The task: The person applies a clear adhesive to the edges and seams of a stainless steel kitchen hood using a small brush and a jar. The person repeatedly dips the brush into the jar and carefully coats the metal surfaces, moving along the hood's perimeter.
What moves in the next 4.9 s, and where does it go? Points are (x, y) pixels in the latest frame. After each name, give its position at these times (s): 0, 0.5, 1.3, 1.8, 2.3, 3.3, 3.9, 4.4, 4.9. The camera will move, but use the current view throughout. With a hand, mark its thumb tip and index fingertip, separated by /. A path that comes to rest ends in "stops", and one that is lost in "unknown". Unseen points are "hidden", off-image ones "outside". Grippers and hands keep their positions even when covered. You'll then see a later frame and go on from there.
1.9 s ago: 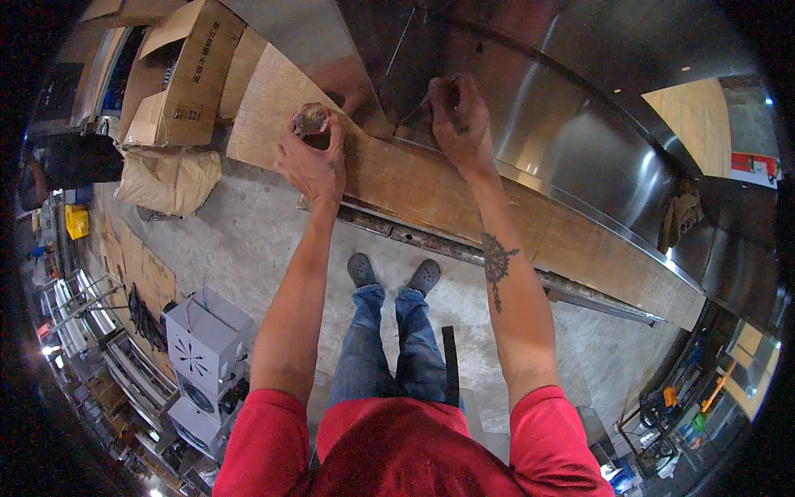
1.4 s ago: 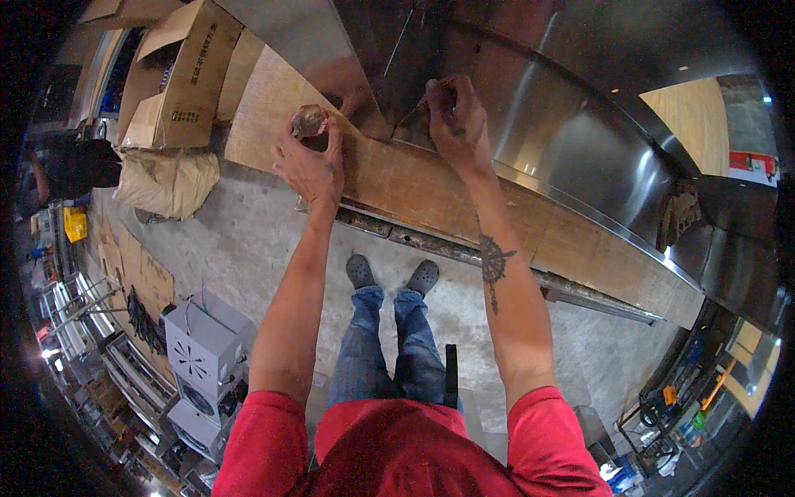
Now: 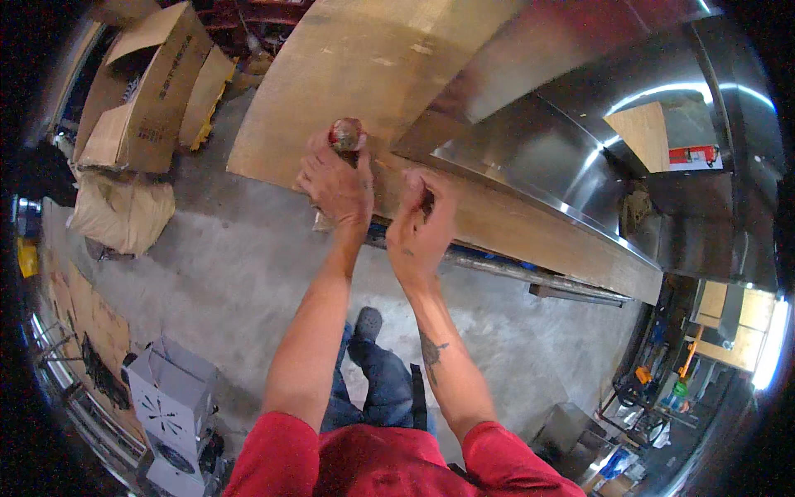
small glass jar with red label: (347, 137) (350, 128) (356, 98) (356, 95) (357, 94) (355, 96) (358, 98) (363, 110) (367, 107)
small thin brush: (426, 147) (488, 149) (467, 115) (469, 111) (473, 105) (472, 106) (474, 141) (384, 132) (400, 137)
left hand: (362, 144)/(322, 131) (362, 136)/(328, 117) (366, 112)/(329, 89) (366, 111)/(328, 87) (367, 112)/(329, 85) (367, 112)/(329, 88) (367, 114)/(341, 86) (372, 124)/(352, 95) (372, 122)/(351, 92)
right hand: (413, 183)/(418, 176) (508, 139)/(504, 138) (497, 116)/(496, 109) (492, 111)/(498, 104) (493, 106)/(501, 101) (492, 108)/(501, 98) (494, 153)/(497, 140) (384, 138)/(389, 127) (405, 140)/(409, 127)

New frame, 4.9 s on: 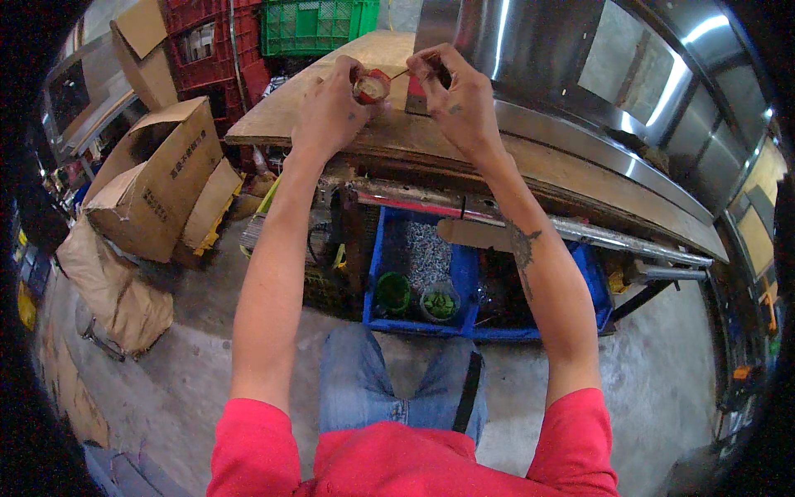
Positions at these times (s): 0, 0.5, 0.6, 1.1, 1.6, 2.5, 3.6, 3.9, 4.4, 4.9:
small thin brush: (406, 71) (430, 63) (461, 66) (448, 84) (439, 87) (445, 85) (387, 72) (443, 83) (432, 90) (432, 90)
right hand: (412, 67)/(413, 61) (445, 61)/(448, 52) (466, 66)/(470, 59) (463, 80)/(464, 74) (463, 81)/(461, 74) (461, 82)/(461, 77) (395, 68)/(396, 59) (457, 69)/(458, 63) (453, 86)/(451, 77) (450, 82)/(450, 76)

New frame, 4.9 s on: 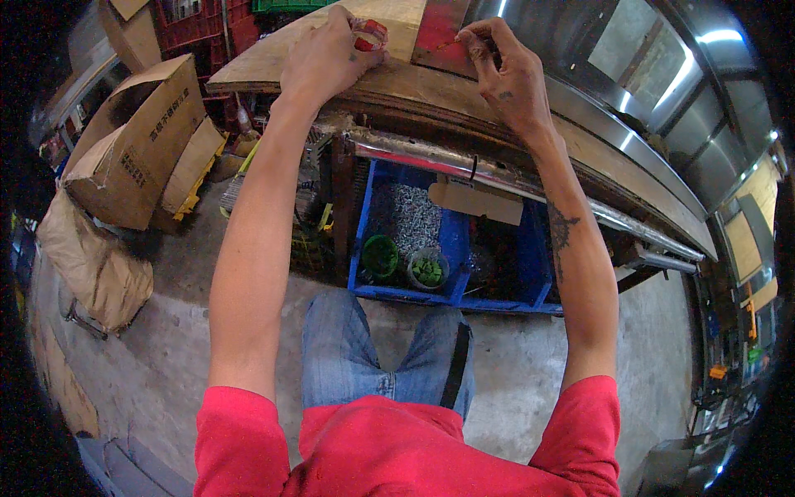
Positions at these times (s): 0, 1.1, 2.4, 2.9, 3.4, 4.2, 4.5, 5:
small thin brush: (447, 43) (470, 30) (440, 48) (439, 48) (441, 45) (440, 22) (386, 31) (451, 39)
right hand: (468, 38)/(468, 31) (485, 31)/(488, 22) (458, 39)/(460, 32) (452, 37)/(455, 31) (454, 37)/(455, 30) (453, 25)/(454, 16) (397, 28)/(405, 19) (461, 28)/(470, 26)

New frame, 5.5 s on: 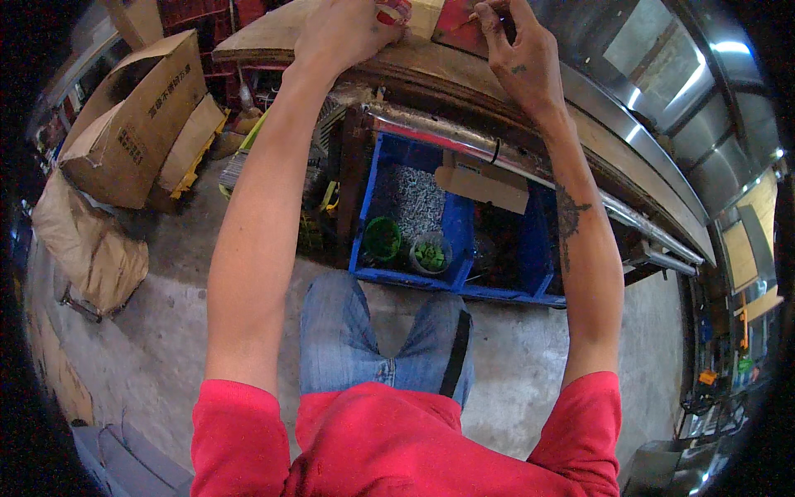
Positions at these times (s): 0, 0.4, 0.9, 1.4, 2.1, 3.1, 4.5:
small thin brush: (465, 21) (465, 21) (466, 23) (419, 9) (457, 24) (455, 24) outside
right hand: (485, 9)/(491, 13) (482, 8)/(490, 11) (490, 7)/(496, 10) (425, 2)/(438, 1) (471, 15)/(476, 10) (467, 11)/(476, 15) outside

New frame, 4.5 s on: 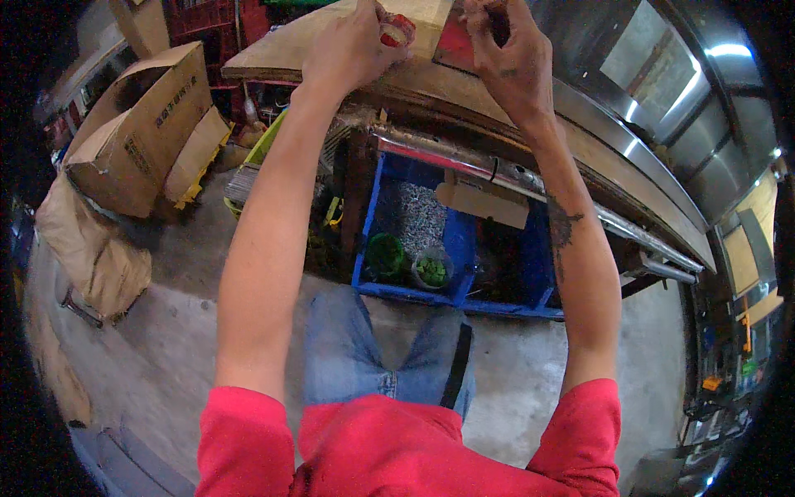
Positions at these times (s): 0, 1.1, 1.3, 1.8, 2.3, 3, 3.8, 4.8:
small thin brush: (462, 17) (456, 48) (465, 35) (423, 29) (411, 35) (449, 43) stops
right hand: (465, 5)/(481, 13) (470, 28)/(483, 37) (477, 22)/(486, 30) (440, 16)/(444, 7) (419, 24)/(424, 16) (455, 33)/(461, 30) (451, 34)/(459, 32) (449, 38)/(458, 34)

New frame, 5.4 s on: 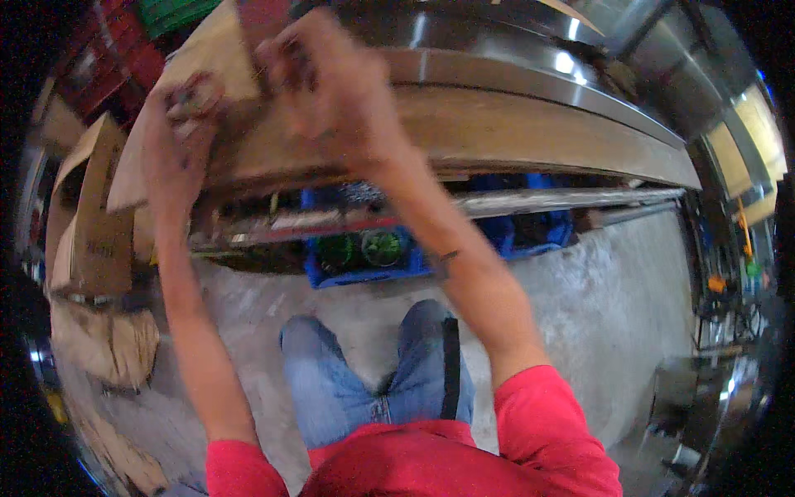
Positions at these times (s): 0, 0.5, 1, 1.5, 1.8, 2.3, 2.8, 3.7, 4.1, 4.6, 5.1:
small glass jar with red label: (194, 102) (196, 122) (612, 299) (766, 240) (754, 201) (738, 152) (719, 129) (717, 133) (718, 135) (729, 124) (741, 107)
small thin brush: hidden hidden (712, 308) hidden (773, 202) (764, 147) hidden hidden hidden hidden hidden
left hand: (200, 119)/(188, 87) (217, 117)/(188, 107) (630, 324)/(601, 262) (764, 261)/(767, 219) (753, 219)/(754, 185) (739, 168)/(737, 137) (723, 140)/(714, 116) (720, 145)/(713, 121) (721, 147)/(714, 123) (730, 135)/(725, 112) (740, 119)/(740, 94)
right hand: (276, 62)/(282, 47) (387, 82)/(397, 82) (721, 311)/(712, 313) unknown

